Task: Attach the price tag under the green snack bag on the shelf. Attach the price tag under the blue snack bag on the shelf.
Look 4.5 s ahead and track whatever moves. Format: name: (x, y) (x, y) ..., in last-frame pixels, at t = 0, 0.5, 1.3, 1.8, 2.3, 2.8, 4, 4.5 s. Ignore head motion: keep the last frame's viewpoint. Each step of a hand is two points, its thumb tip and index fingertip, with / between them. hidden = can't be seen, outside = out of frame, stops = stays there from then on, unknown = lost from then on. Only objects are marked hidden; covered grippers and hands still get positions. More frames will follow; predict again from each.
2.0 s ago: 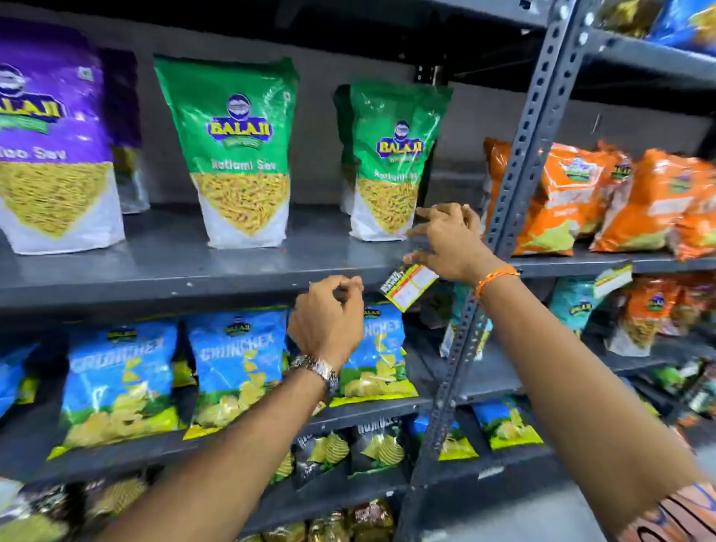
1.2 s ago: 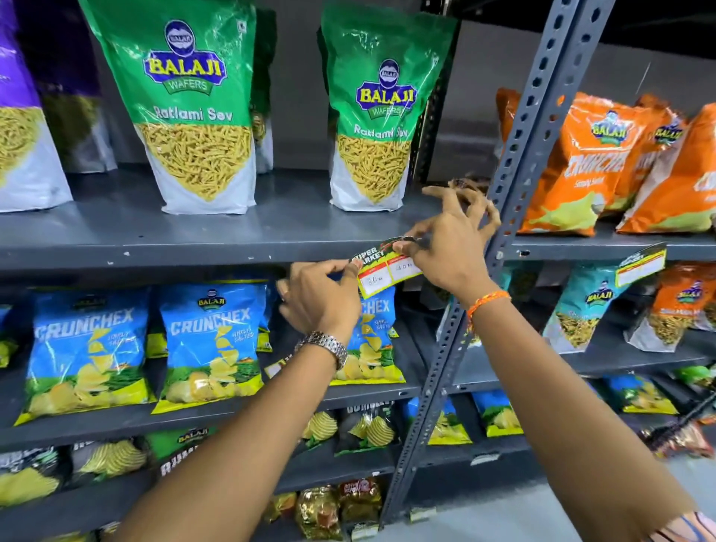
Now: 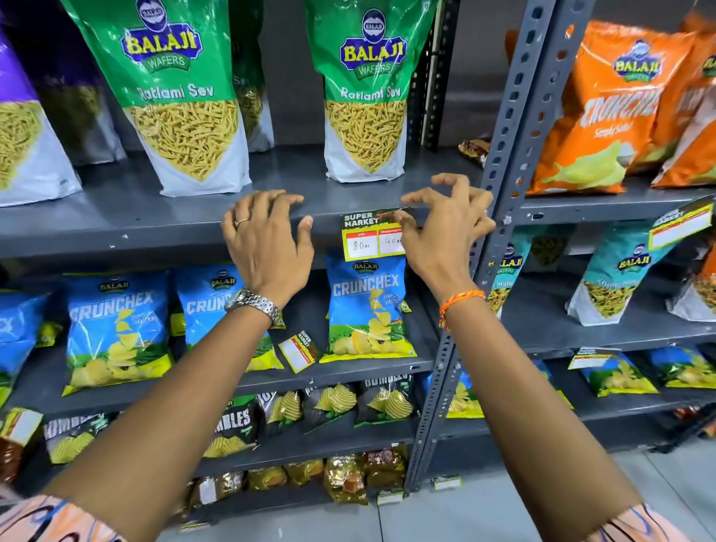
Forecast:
yellow supermarket price tag: (299, 352) (299, 352) (298, 356) (297, 357) (307, 349) (330, 392) (326, 389) (325, 386)
left hand: (306, 218)/(297, 201) (268, 266)/(263, 235) (295, 336)/(304, 329) (299, 326)/(305, 326) (299, 329)/(298, 326) (317, 381)/(305, 381) (267, 416)/(268, 382) (238, 424)/(240, 387)
right hand: (402, 215)/(404, 203) (418, 245)/(427, 235) (306, 358)/(323, 354) (314, 353)/(321, 349) (325, 336)/(334, 340) (350, 388)/(363, 382) (338, 382)/(350, 370) (334, 379)/(332, 365)

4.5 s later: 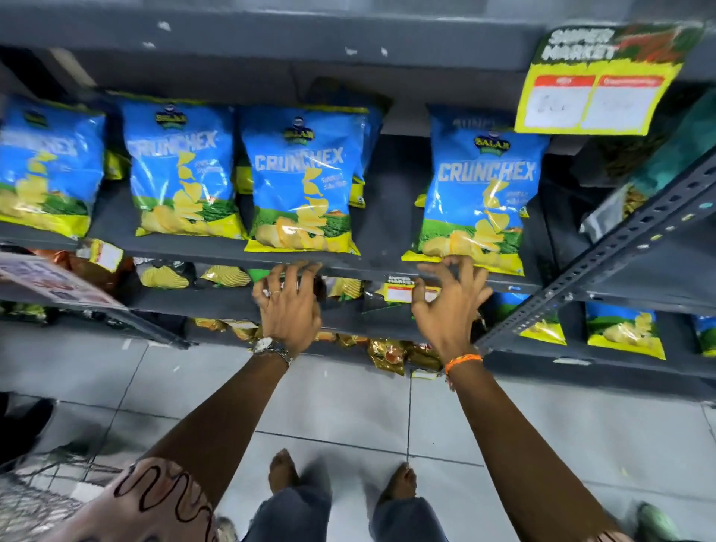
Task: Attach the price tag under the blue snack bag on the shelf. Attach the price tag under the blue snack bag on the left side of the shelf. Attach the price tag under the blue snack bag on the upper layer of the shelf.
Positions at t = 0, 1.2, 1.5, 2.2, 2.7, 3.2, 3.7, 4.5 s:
yellow supermarket price tag: (409, 291) (312, 292) (312, 292) (312, 292) (312, 292) (312, 292) (312, 292) hidden
yellow supermarket price tag: (102, 255) (90, 256) (83, 260) (74, 269) (63, 259) (55, 261) (49, 262) outside
left hand: (308, 305)/(312, 268) (81, 266)/(86, 269) (78, 253)/(83, 259) (66, 251)/(64, 252) (65, 244)/(60, 247) (44, 238)/(47, 236) (8, 260)/(41, 235) outside
right hand: (421, 284)/(422, 269) (79, 241)/(89, 238) (92, 242)/(102, 242) (112, 265)/(119, 259) (103, 260)/(113, 256) (116, 256)/(134, 250) (86, 250)/(106, 239) outside

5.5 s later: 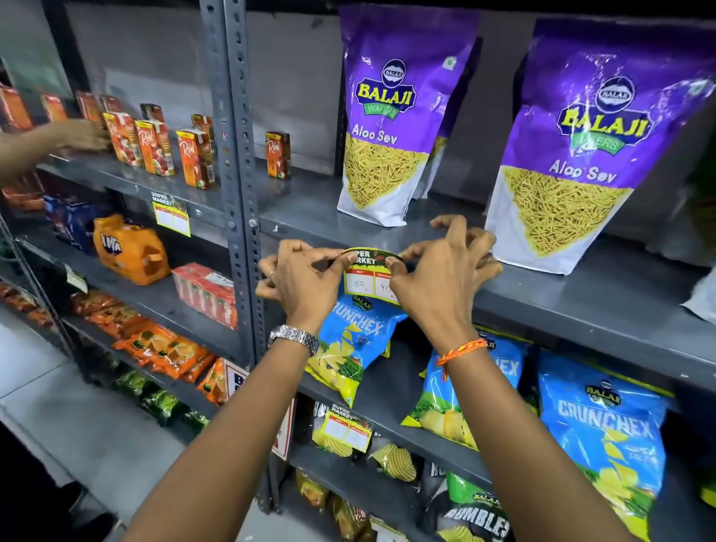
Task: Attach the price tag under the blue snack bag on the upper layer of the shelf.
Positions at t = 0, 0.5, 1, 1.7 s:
left hand: (351, 248)/(340, 241) (369, 252)/(352, 249) (371, 252)/(342, 248) (316, 253)/(345, 226)
right hand: (397, 265)/(402, 266) (407, 285)/(413, 286) (407, 278)/(428, 293) (390, 258)/(415, 253)

